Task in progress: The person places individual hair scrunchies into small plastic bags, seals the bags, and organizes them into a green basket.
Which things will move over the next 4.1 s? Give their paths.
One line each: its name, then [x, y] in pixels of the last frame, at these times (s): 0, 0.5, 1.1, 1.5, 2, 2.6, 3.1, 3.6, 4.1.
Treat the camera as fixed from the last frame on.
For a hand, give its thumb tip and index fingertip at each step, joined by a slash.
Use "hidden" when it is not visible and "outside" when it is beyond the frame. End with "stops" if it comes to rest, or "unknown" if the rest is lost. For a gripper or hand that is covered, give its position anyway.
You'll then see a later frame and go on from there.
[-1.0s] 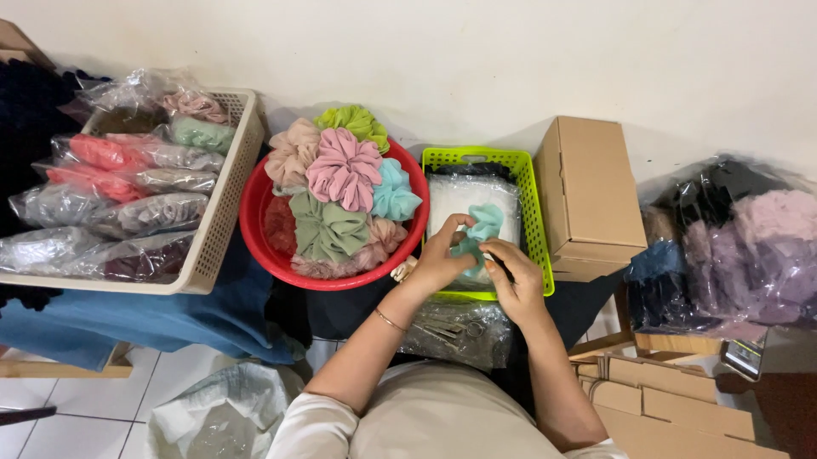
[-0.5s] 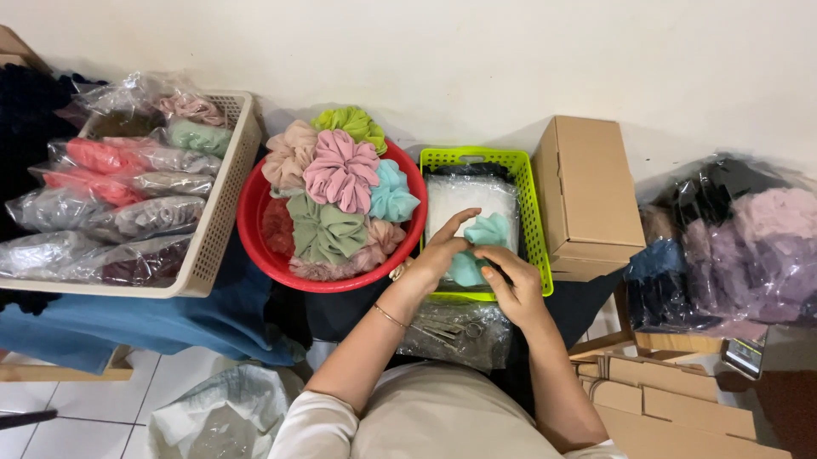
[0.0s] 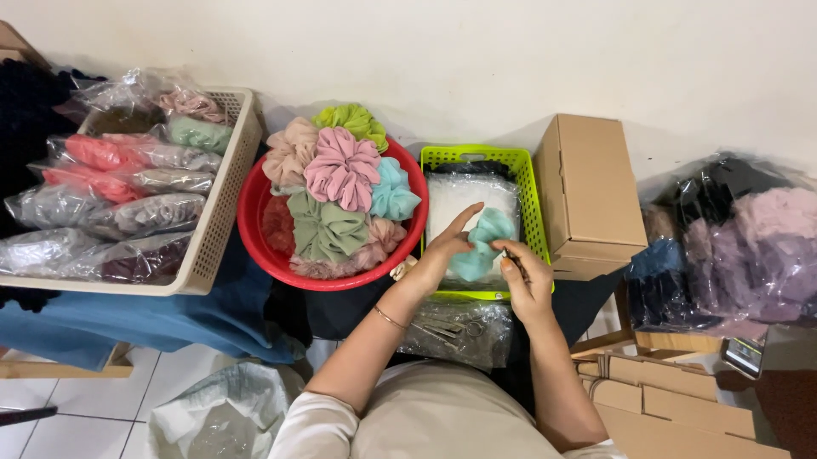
mint blue scrunchie: [484, 242] [480, 239] [480, 236] [477, 233] [477, 230] stops
left hand: [473, 244]/[482, 200] [479, 259]/[485, 201] [473, 245]/[482, 198] [472, 258]/[488, 203] [474, 243]/[490, 203] [481, 258]/[493, 210] [471, 245]/[491, 213] [469, 248]/[489, 210] [473, 253]/[491, 206]
right hand: [509, 256]/[495, 239] [492, 259]/[482, 247] [492, 257]/[481, 249] [492, 257]/[482, 254] [494, 259]/[486, 249] [506, 249]/[492, 241] [487, 261]/[478, 252] [494, 255]/[483, 247] [490, 254]/[477, 253]

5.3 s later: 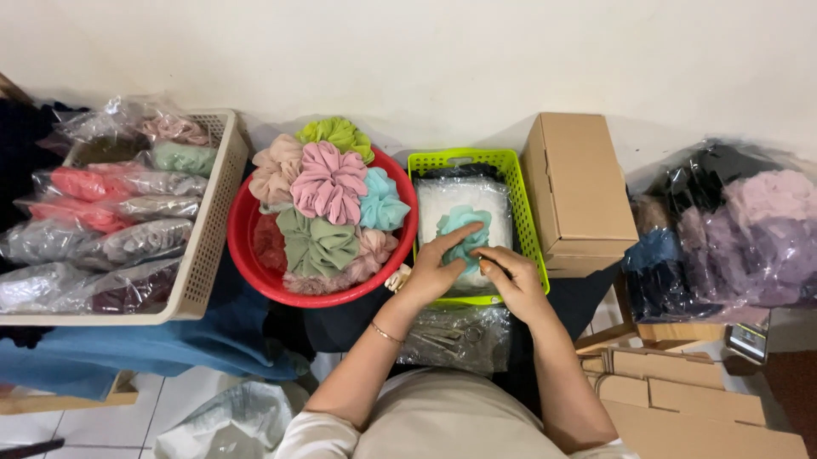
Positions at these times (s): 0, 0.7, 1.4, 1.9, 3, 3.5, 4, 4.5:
small black thread snips: [495, 266] [515, 260] [497, 276] [514, 266] [516, 271] [504, 271] stops
left hand: [463, 258]/[483, 218] [465, 260]/[484, 218] [470, 253]/[484, 223] [474, 263]/[479, 215] [483, 268]/[488, 231] [468, 262]/[480, 224] [470, 263]/[478, 218] [462, 255]/[473, 222]
right hand: [482, 258]/[470, 251] [512, 251]/[498, 237] [479, 269]/[466, 258] [503, 259]/[489, 257] [503, 261]/[488, 254] [492, 265]/[480, 255] [492, 259]/[480, 253] [484, 270]/[472, 256]

